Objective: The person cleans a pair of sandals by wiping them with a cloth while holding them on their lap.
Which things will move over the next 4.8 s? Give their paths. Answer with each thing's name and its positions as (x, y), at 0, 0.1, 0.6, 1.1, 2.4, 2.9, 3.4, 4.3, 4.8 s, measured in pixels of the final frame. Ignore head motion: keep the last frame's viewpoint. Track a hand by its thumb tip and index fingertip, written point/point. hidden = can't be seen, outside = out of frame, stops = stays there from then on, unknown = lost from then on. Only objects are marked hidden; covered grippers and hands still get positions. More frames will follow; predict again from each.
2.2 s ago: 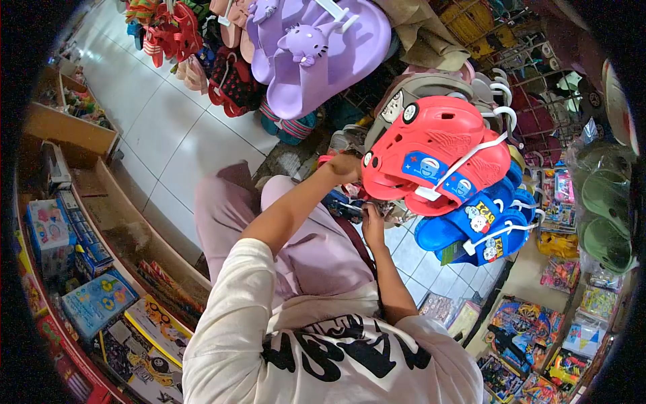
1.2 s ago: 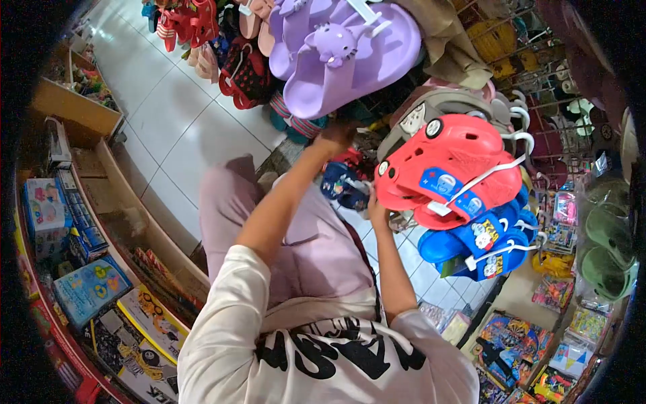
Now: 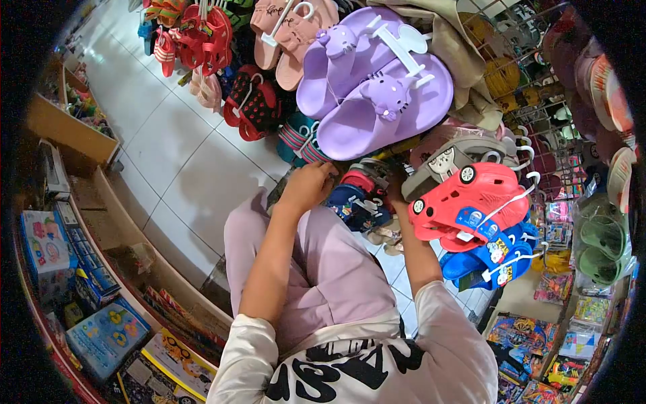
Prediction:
pair of grey flip-flops with coral straps: hidden hidden hidden (306, 204) outside (338, 333) (341, 325) (378, 363) outside
white plastic sandal hanger: hidden hidden hidden (310, 198) (313, 235) (309, 241) (287, 219) (493, 212) (507, 209)
left hand: (330, 180)/(332, 172) (332, 181)/(333, 174) (328, 184)/(330, 175) (313, 181)/(314, 173) (243, 279)/(240, 260) (267, 247)/(265, 241) (260, 248)/(259, 241) (284, 266)/(282, 254) (436, 106)/(450, 70)
right hand: (387, 176)/(390, 168) (386, 176)/(388, 169) (357, 175)/(357, 175) (325, 193)/(324, 192) (342, 255)/(330, 243) (305, 232)/(306, 233) (313, 209)/(310, 207) (546, 236)/(553, 224) (545, 254)/(556, 242)

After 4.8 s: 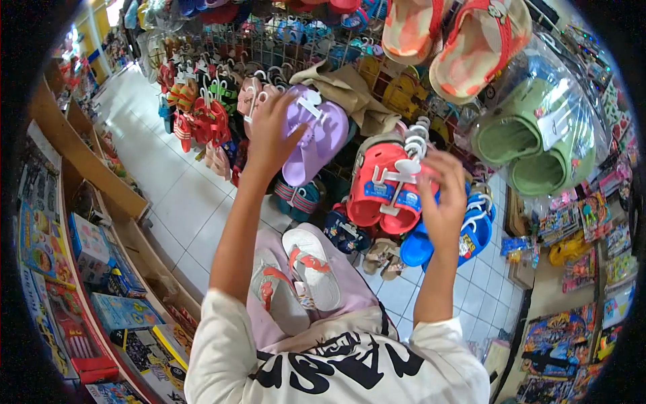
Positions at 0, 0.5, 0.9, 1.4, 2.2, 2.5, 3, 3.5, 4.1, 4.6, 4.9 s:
pair of grey flip-flops with coral straps: (295, 280) (295, 280) (295, 280) (295, 280) (295, 280) (295, 280) (295, 280) (295, 280) (296, 273) (298, 308) (298, 308)
beige cloth: (345, 91) (295, 52) (262, 221) (282, 259) (349, 249) (316, 281) (325, 271) (340, 273) (309, 320) (309, 292) (303, 272)
left hand: (304, 127)/(300, 108) (217, 48)/(227, 39) (243, 206)/(242, 193) (232, 238)/(230, 232) (305, 268)/(303, 252) (316, 288)/(321, 269) (322, 267)/(319, 254) (357, 265)/(356, 247) (279, 266)/(285, 264) (303, 280)/(307, 267) (284, 264)/(283, 251)
right hand: (418, 176)/(422, 163) (403, 227)/(407, 210) (285, 279)/(296, 224) (323, 269)/(323, 249) (370, 227)/(374, 216) (336, 286)/(334, 250) (366, 247)/(366, 243) (371, 244)/(343, 226) (326, 335)/(309, 331) (315, 285)/(313, 266) (336, 269)/(332, 260)

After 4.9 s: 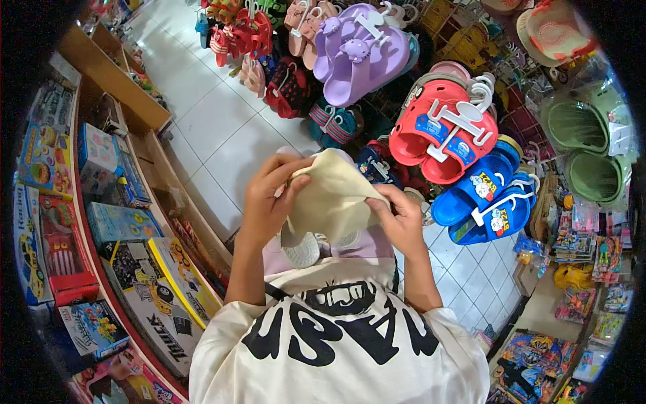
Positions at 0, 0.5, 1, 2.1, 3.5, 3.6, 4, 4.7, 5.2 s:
pair of grey flip-flops with coral straps: (313, 242) (313, 242) (313, 242) (318, 208) (311, 194) stops
beige cloth: (328, 197) (334, 182) (353, 179) (394, 225) (369, 211) (367, 215) (370, 211) (381, 226) (372, 216)
left hand: (310, 181)/(312, 165) (320, 191)/(306, 161) (358, 164)/(344, 154) (300, 205)/(329, 181) (321, 244)/(314, 199) (321, 242)/(313, 199) (323, 239)/(313, 194) (325, 240)/(309, 193) (327, 240)/(308, 190)
right hand: (367, 202)/(365, 190) (379, 188)/(369, 172) (373, 205)/(391, 151) (385, 205)/(396, 188) (338, 232)/(337, 216) (346, 230)/(348, 218) (335, 221)/(333, 206) (350, 228)/(348, 217) (353, 223)/(346, 209)

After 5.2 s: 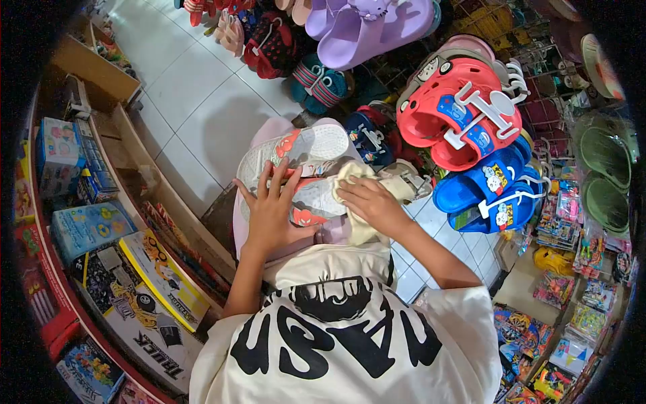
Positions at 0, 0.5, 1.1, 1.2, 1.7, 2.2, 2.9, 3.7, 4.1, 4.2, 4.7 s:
beige cloth: (371, 200) (378, 193) (374, 193) (372, 192) (372, 198) (368, 199) (357, 191) (368, 202) (362, 201) (367, 205) (371, 211)
left hand: (320, 228)/(298, 170) (321, 227)/(299, 169) (317, 223)/(300, 168) (317, 223)/(300, 168) (318, 223)/(298, 169) (319, 226)/(299, 170) (313, 233)/(290, 176) (293, 204)/(293, 177) (297, 200)/(293, 180) stops
right hand: (349, 207)/(341, 191) (348, 197)/(343, 183) (348, 177)/(349, 169) (341, 180)/(340, 171) (344, 197)/(343, 187) (338, 207)/(332, 198) (312, 219)/(305, 209) (338, 214)/(331, 208) (324, 218)/(316, 215) (336, 219)/(330, 218) (354, 211)/(352, 210)

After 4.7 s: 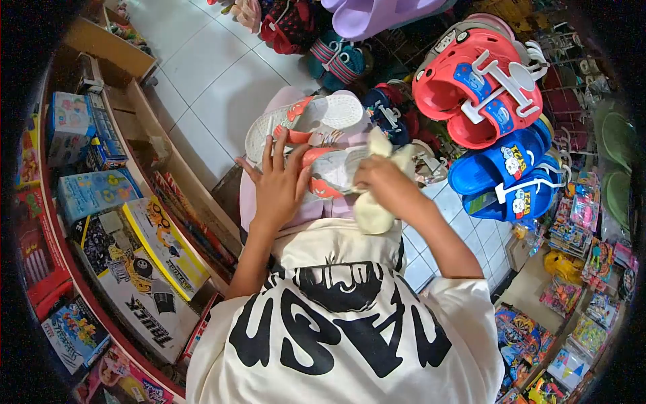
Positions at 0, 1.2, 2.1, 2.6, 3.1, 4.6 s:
pair of grey flip-flops with coral straps: (317, 144) (311, 153) (310, 149) (310, 147) (307, 148) (299, 150)
beige cloth: (382, 184) (373, 181) (373, 161) (383, 161) (355, 156) (353, 163)
left hand: (306, 167)/(301, 146) (312, 178)/(299, 180) (316, 177)/(295, 178) (314, 186)/(295, 181) (308, 180)/(294, 179) (307, 177)/(291, 176)
right hand: (364, 183)/(362, 182) (358, 163)/(354, 158) (337, 161)/(330, 156) (371, 198)/(357, 178) (334, 185)/(315, 172) (337, 196)/(318, 176)

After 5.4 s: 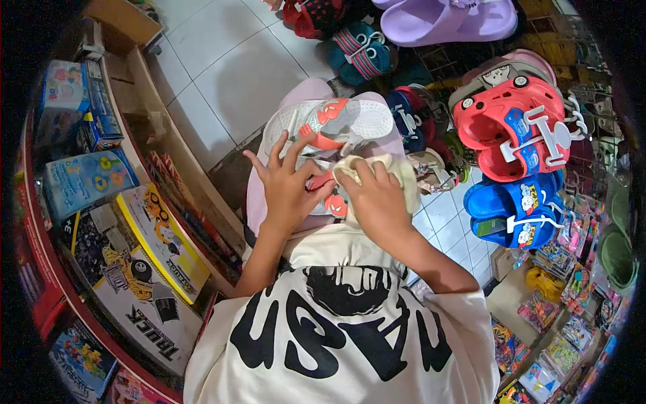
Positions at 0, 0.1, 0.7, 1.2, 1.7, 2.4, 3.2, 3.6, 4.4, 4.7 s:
pair of grey flip-flops with coral straps: (328, 154) (328, 154) (327, 155) (328, 155) (325, 156) (322, 156) (324, 164) (341, 161) (332, 162) (332, 159)
beige cloth: (386, 180) (393, 186) (369, 183) (381, 181) (381, 184) (371, 188) (403, 197) (424, 216) (390, 181) (389, 183)
left hand: (330, 181)/(313, 178) (330, 181)/(313, 178) (333, 183)/(318, 179) (331, 194)/(314, 174) (331, 192)/(312, 163) (333, 198)/(307, 134) (308, 182)/(315, 159) (308, 197)/(340, 170) (340, 173)/(339, 164) (341, 169)/(339, 158)
right hand: (356, 197)/(345, 177) (369, 204)/(358, 186) (366, 178)/(351, 159) (359, 202)/(349, 183) (363, 198)/(348, 180) (351, 197)/(340, 187) (413, 200)/(393, 185) (435, 217)/(430, 199) (362, 183)/(356, 174) (374, 164)/(373, 156)

